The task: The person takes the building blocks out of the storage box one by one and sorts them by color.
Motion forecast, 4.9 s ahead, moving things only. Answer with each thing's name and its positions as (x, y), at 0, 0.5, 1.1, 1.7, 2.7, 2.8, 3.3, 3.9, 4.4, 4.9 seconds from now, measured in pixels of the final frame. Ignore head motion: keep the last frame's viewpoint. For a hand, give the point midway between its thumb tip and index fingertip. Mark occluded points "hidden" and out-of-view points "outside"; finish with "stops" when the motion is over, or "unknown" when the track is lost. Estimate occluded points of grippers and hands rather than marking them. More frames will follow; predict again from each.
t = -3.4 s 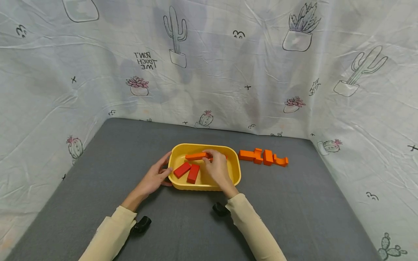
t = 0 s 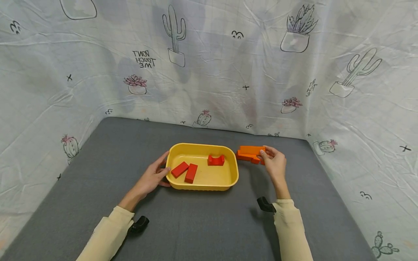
long orange rectangular block: (252, 150) (262, 152) (271, 151) (282, 154) (295, 159) (296, 159) (298, 164) (296, 166) stops
right hand: (261, 149) (271, 151) (281, 152) (292, 154) (306, 162) (306, 163) (308, 168) stops

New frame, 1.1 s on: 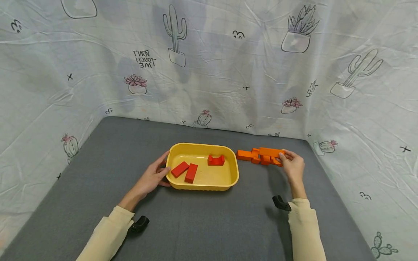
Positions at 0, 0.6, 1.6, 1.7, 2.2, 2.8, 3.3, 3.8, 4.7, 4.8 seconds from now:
long orange rectangular block: (272, 152) (283, 155) (296, 160) (297, 160) (299, 165) (297, 167) stops
right hand: (281, 152) (292, 154) (306, 163) (306, 163) (308, 168) (307, 169) (306, 171) (306, 170) (291, 159) (287, 157)

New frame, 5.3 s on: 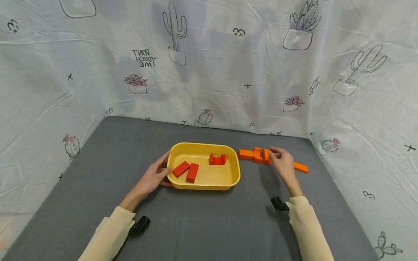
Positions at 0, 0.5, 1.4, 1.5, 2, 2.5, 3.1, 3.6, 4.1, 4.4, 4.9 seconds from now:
red arch block: (217, 160) (217, 160) (217, 160) (217, 160) (217, 160) (217, 161) (213, 163) (216, 160) (229, 151) (239, 151) (251, 154)
right hand: (268, 151) (250, 151) (227, 154) (225, 154) (216, 158) (217, 161) (213, 168) (216, 166) (230, 157) (240, 156) (252, 159)

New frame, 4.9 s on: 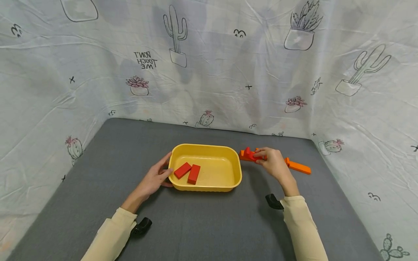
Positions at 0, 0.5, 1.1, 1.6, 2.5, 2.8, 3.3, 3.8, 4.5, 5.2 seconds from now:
red arch block: (251, 155) (252, 160) (250, 170) stops
right hand: (253, 160) (253, 165) (251, 172) (250, 174) (250, 169) (247, 168) (237, 165) (228, 165) (210, 169) (195, 172)

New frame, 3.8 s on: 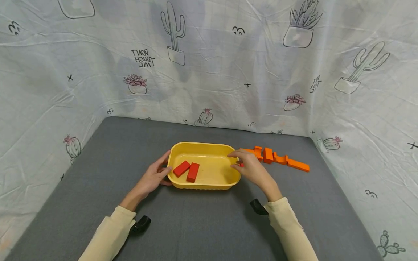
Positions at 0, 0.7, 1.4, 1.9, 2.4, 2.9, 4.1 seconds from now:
red rectangular block: (193, 173) (193, 173) (193, 173) (191, 174) (193, 173) (198, 170) (219, 167)
right hand: (227, 163) (208, 168) (193, 171) (190, 173) (193, 174) (198, 172) (222, 169)

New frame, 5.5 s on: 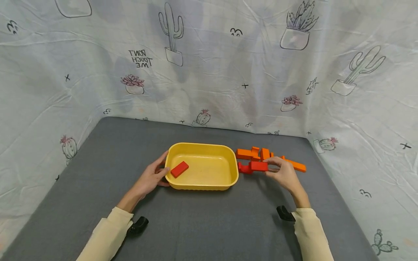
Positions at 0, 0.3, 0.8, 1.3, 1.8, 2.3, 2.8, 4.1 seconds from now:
right hand: (263, 168) (265, 170) (268, 173) (268, 174) (268, 172) (267, 171) (259, 168) (230, 165)

